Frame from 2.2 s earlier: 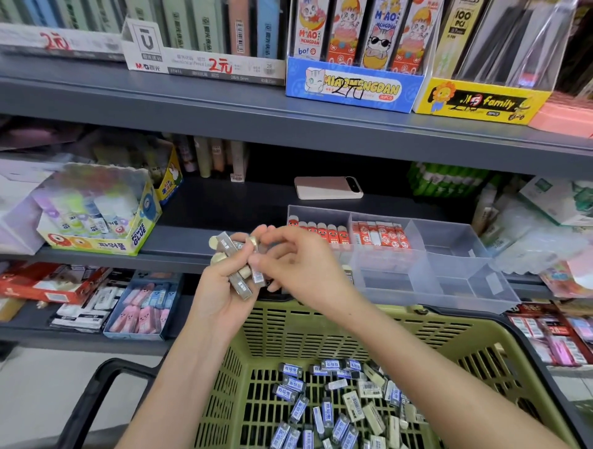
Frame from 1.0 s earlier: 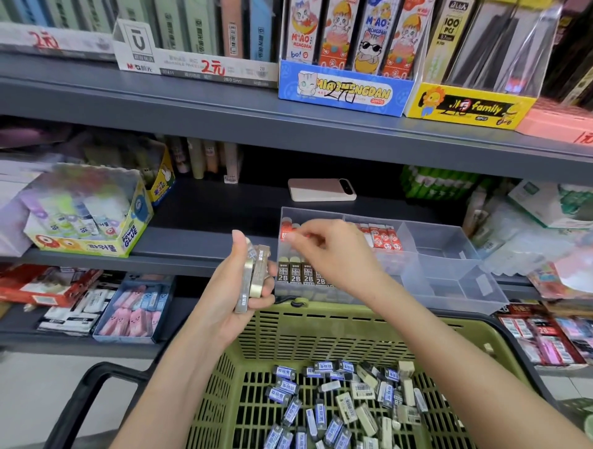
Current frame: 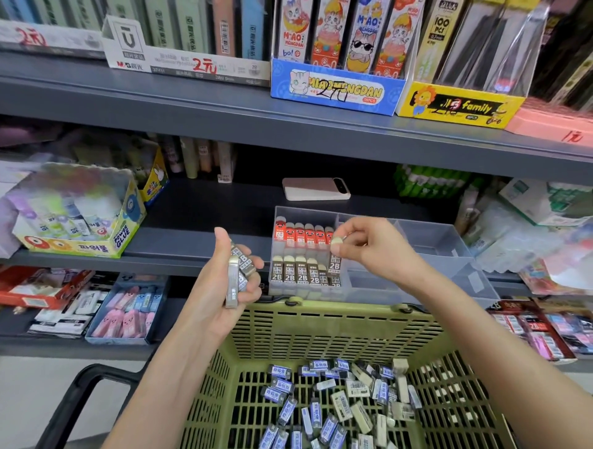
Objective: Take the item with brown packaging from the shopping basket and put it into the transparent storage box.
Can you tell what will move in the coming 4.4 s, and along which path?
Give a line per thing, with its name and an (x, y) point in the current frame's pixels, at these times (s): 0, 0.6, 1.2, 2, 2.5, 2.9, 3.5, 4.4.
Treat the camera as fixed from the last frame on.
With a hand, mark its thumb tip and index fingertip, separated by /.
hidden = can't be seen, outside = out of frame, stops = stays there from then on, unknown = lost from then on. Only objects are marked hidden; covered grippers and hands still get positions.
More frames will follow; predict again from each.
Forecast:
brown 2B eraser: (335, 256) (336, 275) hidden hidden hidden hidden hidden hidden
brown 2B eraser: (232, 282) (234, 279) (240, 290) (332, 260) (338, 268) stops
brown 2B eraser: (244, 262) (243, 257) (235, 253) (240, 258) (247, 257) (256, 246) (272, 248) (287, 263)
brown 2B eraser: (241, 279) (244, 279) (232, 272) (241, 280) (244, 278) (244, 279) (248, 282) (249, 247)
left hand: (222, 228)/(250, 253) (219, 232)/(252, 250) (219, 229)/(253, 252) (254, 250)/(252, 250) (253, 254)/(249, 254) (256, 245)/(264, 254) (261, 247)/(279, 254) (261, 250)/(252, 246)
right hand: (326, 248)/(333, 245) (317, 255)/(319, 258) (245, 284)/(233, 264) (321, 244)/(320, 239) (332, 250)/(341, 251) (327, 255)/(333, 253) (280, 240)/(277, 236) (280, 227)/(275, 227)

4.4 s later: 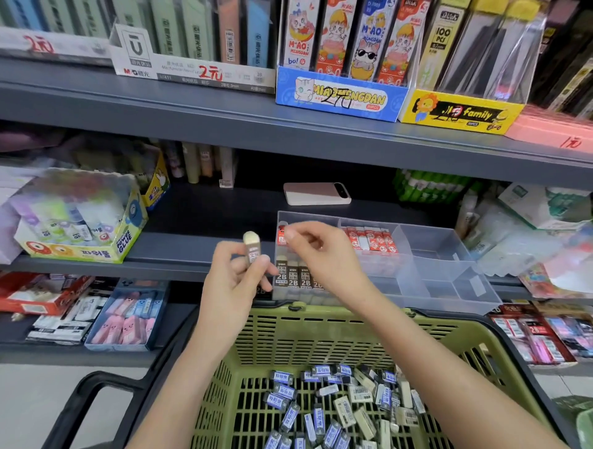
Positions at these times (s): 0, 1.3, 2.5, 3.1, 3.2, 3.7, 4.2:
brown 2B eraser: (253, 252) (279, 267) (282, 272) stops
red-sleeved eraser: hidden hidden hidden hidden hidden outside (331, 426)
left hand: (265, 255)/(256, 251) (281, 280)/(286, 263) outside (315, 394)/(332, 391) (326, 389)/(337, 392) (336, 396)/(342, 390) (342, 417)/(345, 402)
right hand: (284, 232)/(279, 232) (358, 345)/(354, 337) outside outside outside outside outside

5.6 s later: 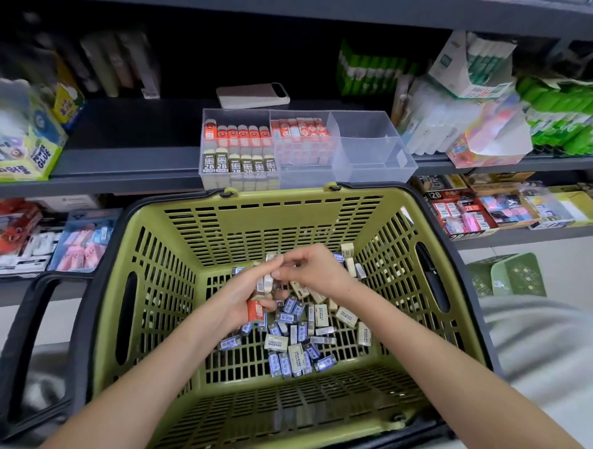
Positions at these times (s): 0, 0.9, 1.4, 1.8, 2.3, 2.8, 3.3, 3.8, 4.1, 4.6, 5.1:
brown 2B eraser: hidden (307, 314) (303, 188) (254, 161) (246, 173) stops
brown 2B eraser: hidden hidden hidden (196, 173) (191, 171) (203, 165) (209, 175) (265, 163) (261, 171) stops
brown 2B eraser: hidden hidden (189, 174) (157, 153) (153, 153) (162, 152) (153, 153) (166, 172) (155, 162) (171, 147) (269, 155)
brown 2B eraser: hidden hidden (201, 213) (171, 185) (163, 188) (169, 187) (165, 188) (160, 188) (153, 185) (164, 182) (165, 180)
red-sleeved eraser: (255, 310) (243, 297) (201, 238) (183, 209) (176, 208) (176, 206) (173, 208) (175, 211) (170, 205) stops
left hand: (287, 263)/(293, 270) (266, 245)/(263, 251) (212, 171)/(211, 177) (179, 145)/(190, 149) (171, 144)/(183, 146) (186, 150)/(194, 142) (174, 145)/(186, 149) (152, 145)/(181, 160) (129, 136)/(160, 146) (144, 132)/(170, 142) (166, 151)/(169, 157)
right hand: (274, 272)/(271, 266) (305, 312)/(302, 306) (293, 188)/(299, 175) (248, 142)/(254, 129) (240, 154)/(238, 148) (190, 146)/(194, 150) (203, 184)/(198, 169) (265, 156)/(255, 138) (257, 159)/(254, 163) (170, 162)/(173, 160) (264, 141)/(271, 134)

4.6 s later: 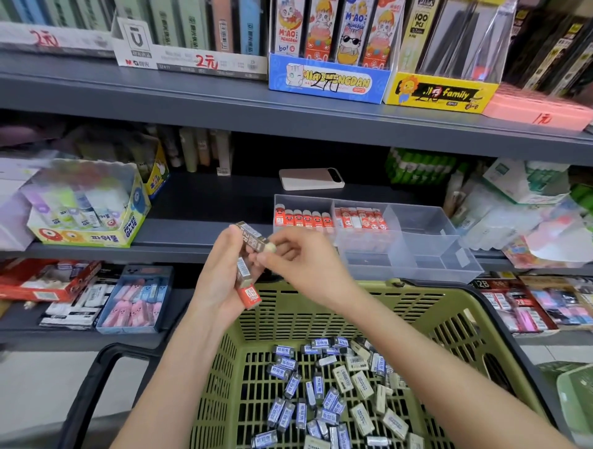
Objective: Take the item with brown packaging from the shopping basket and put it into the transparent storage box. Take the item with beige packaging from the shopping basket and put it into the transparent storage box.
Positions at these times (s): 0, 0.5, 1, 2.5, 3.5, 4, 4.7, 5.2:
brown 2B eraser: (255, 238) (335, 244) (326, 250) hidden (331, 251) stops
brown 2B eraser: (243, 269) (240, 263) (234, 257) (336, 238) hidden hidden hidden (334, 249)
red-sleeved eraser: (248, 294) (244, 287) (234, 278) hidden (288, 252) (366, 209) (290, 215) (289, 215)
left hand: (236, 225)/(253, 231) (246, 237)/(246, 242) (234, 240)/(237, 231) (298, 217)/(303, 216) (287, 204)/(304, 201) (300, 243)/(295, 228) (297, 246)/(285, 213) (282, 259)/(278, 238)
right hand: (255, 254)/(258, 252) (333, 232)/(341, 227) (321, 234)/(321, 229) (328, 242)/(327, 217) (291, 267)/(288, 269) (366, 221)/(367, 224) (298, 212)/(296, 225) (348, 298)/(345, 303)

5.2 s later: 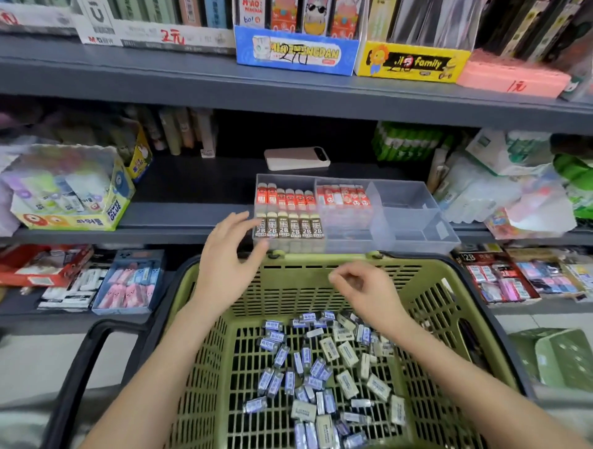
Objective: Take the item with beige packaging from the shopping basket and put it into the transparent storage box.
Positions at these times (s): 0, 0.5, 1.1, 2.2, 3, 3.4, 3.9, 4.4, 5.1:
beige eraser: hidden hidden hidden hidden hidden (364, 355) (377, 329) (423, 198) (407, 212)
beige eraser: hidden hidden hidden hidden (334, 354) (329, 350) (331, 350) (384, 264) (374, 182)
beige eraser: hidden hidden hidden hidden hidden hidden hidden (362, 291) (359, 212)
beige eraser: hidden hidden hidden hidden hidden hidden hidden (339, 306) (339, 230)
left hand: (263, 239)/(260, 219) (323, 377)/(323, 355) (348, 396)/(357, 375) (319, 341)/(325, 353) (319, 337)/(319, 353) (335, 362)/(323, 337) (341, 358)/(326, 334) (394, 269)/(386, 252) (380, 182)/(381, 190)
right hand: (330, 275)/(326, 280) (350, 367)/(365, 346) (383, 386)/(371, 360) (373, 409)/(368, 371) (350, 370)/(356, 363) (357, 365)/(361, 364) (361, 334)/(364, 333) (402, 189)/(417, 192) (396, 182)/(388, 196)

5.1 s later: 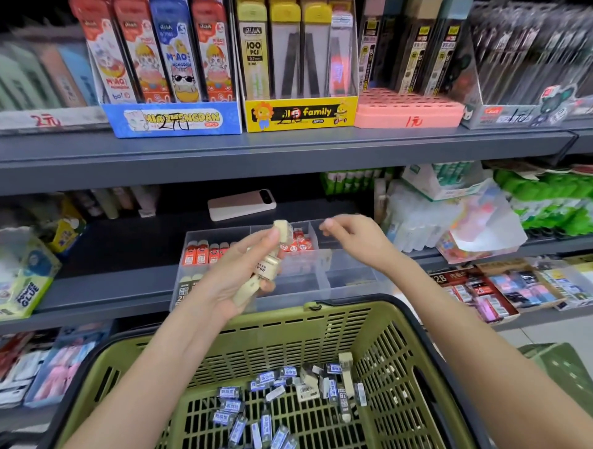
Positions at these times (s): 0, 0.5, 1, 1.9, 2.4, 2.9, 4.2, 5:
beige eraser: (282, 232) (328, 210) (324, 251) (323, 252) hidden hidden hidden hidden
beige eraser: (268, 267) (268, 252) (267, 249) (338, 220) (322, 243) hidden hidden (320, 242)
beige eraser: hidden hidden hidden (263, 250) (263, 248) (273, 249) (325, 258) (325, 258)
beige eraser: (246, 291) (247, 278) (248, 277) (248, 277) (250, 275) (262, 276) (293, 238) (338, 257)
beige eraser: hidden hidden hidden hidden hidden hidden (263, 282) (278, 265)
left hand: (283, 233)/(292, 238) (268, 214)/(294, 234) (265, 219)/(288, 235) (274, 236)/(294, 245) (275, 236)/(290, 242) (276, 230)/(290, 241) (295, 240)/(298, 230) (277, 212)/(293, 222)
right hand: (325, 220)/(325, 233) (329, 211)/(332, 201) (327, 236)/(321, 241) (328, 212)/(345, 209) (316, 225)/(328, 244) (281, 241)/(286, 244) (307, 224)/(300, 234) (344, 241)/(335, 248)

